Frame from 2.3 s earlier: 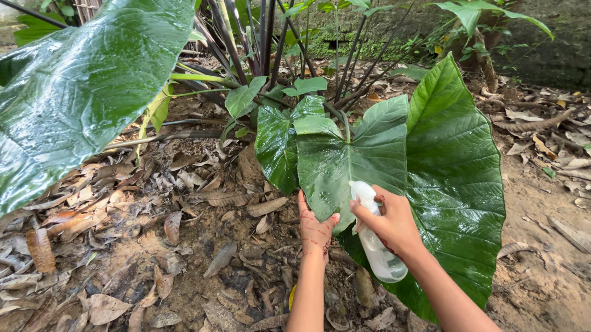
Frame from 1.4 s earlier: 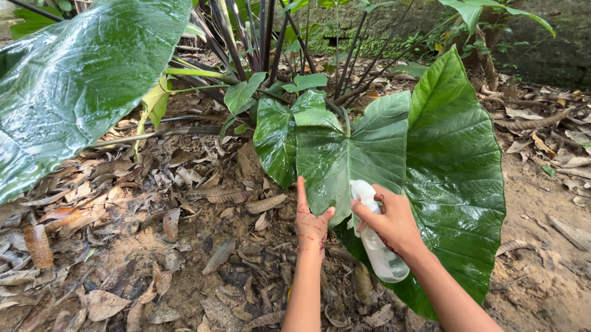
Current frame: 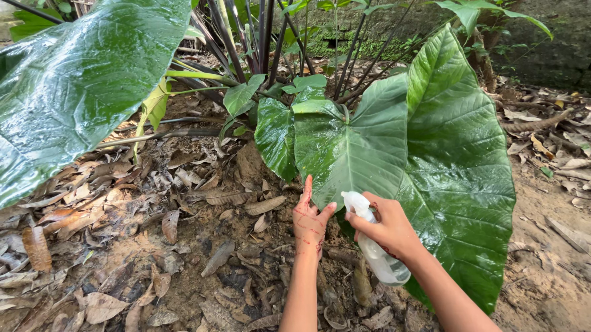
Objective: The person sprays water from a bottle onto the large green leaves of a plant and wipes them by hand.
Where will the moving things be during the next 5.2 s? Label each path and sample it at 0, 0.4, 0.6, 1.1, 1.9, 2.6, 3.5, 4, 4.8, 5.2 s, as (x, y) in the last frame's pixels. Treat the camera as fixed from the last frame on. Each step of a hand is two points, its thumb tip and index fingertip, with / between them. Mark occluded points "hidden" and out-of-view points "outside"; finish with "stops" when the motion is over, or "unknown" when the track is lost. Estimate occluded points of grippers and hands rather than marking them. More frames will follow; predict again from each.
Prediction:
clear plastic spray bottle: (375, 243) (377, 246) (381, 248) (382, 247) (382, 248) (386, 247) (384, 236) (384, 238) (385, 232) (379, 233)
left hand: (335, 207)/(311, 175) (339, 209)/(311, 173) (338, 210)/(309, 174) (336, 209)/(307, 172) (333, 210)/(306, 176) (329, 210)/(306, 175) (330, 211)/(306, 175) (329, 213)/(307, 177) stops
right hand: (349, 217)/(354, 217) (351, 222)/(355, 220) (353, 224)/(357, 222) (355, 224)/(360, 222) (356, 227)/(358, 223) (361, 220)/(368, 219) (364, 205)/(371, 204) (361, 208)/(368, 207) (365, 199)/(375, 204) (353, 208)/(373, 203)

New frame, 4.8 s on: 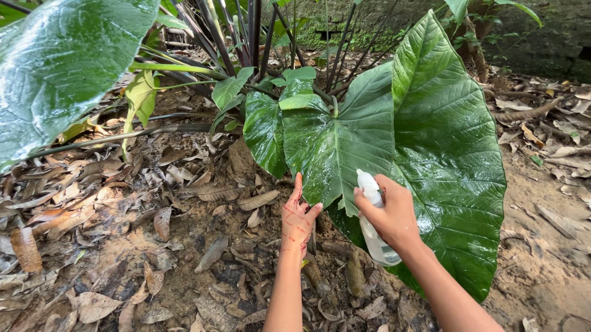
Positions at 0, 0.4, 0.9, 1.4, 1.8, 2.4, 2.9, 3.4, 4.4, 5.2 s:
clear plastic spray bottle: (376, 222) (370, 224) (372, 220) (374, 215) (369, 217) (384, 208) (395, 211) (403, 213) (396, 219) (393, 227)
heart-shaped green leaf with torn tip: (338, 143) (336, 143) (336, 146) (334, 147) (335, 146) (335, 146) (338, 147) (329, 145) (329, 133) (327, 128)
left hand: (322, 208)/(299, 174) (319, 209)/(297, 174) (318, 210)/(296, 176) (318, 210)/(297, 176) (317, 209)/(297, 177) (318, 209)/(298, 176) (321, 209)/(301, 175) (317, 196)/(305, 180) (330, 192)/(325, 185) (330, 200)/(318, 177)
right hand: (356, 191)/(365, 195) (343, 200)/(364, 195) (347, 193)/(363, 191) (355, 189)/(366, 190) (348, 193)/(356, 191) (372, 179)/(379, 181) (381, 182)/(394, 185) (386, 184)/(394, 185) (378, 190)/(384, 188) (374, 200)/(378, 195)

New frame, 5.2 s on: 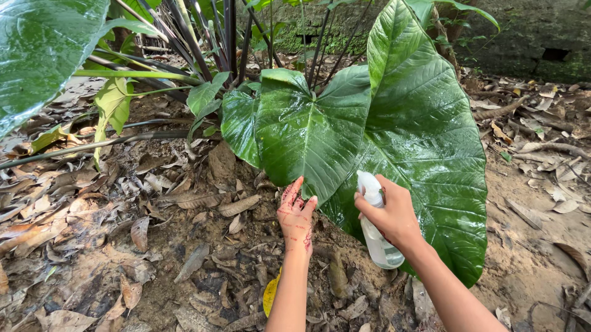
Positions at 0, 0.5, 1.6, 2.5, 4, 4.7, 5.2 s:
clear plastic spray bottle: (377, 223) (375, 228) (371, 238) (374, 239) (387, 213) (379, 223) (368, 230)
left hand: (316, 200)/(303, 177) (315, 199)/(302, 175) (317, 196)/(307, 172) (318, 197)/(307, 174) (315, 199)/(304, 176) (317, 202)/(298, 173) (317, 202)/(281, 170)
right hand: (357, 198)/(362, 193) (354, 205)/(359, 199) (345, 221)/(353, 213) (348, 222)/(357, 215) (372, 186)/(379, 187) (359, 197)/(362, 194) (344, 209)/(350, 206)

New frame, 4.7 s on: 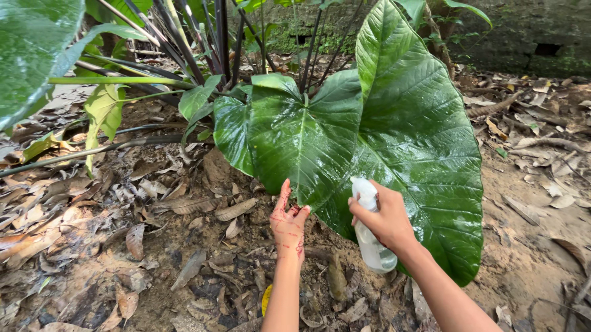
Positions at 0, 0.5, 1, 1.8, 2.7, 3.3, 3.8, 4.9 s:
clear plastic spray bottle: (371, 229) (361, 236) (358, 236) (356, 246) (358, 224) (360, 222) (355, 228) (356, 218)
heart-shaped green leaf with torn tip: (304, 135) (303, 133) (304, 135) (304, 135) (303, 136) (304, 137) (304, 137) (318, 102)
left hand: (309, 208)/(289, 180) (309, 209)/(272, 177) (311, 210)/(280, 175) (310, 209)/(279, 176) (310, 210)/(278, 177) (310, 211)/(278, 179) (310, 212)/(279, 180) (314, 211)/(276, 185)
right hand: (351, 203)/(354, 199) (336, 215)/(342, 212) (333, 215)/(339, 212) (329, 232)/(334, 224) (337, 201)/(345, 198) (341, 196)/(349, 198) (331, 205)/(340, 205) (337, 189)/(340, 182)

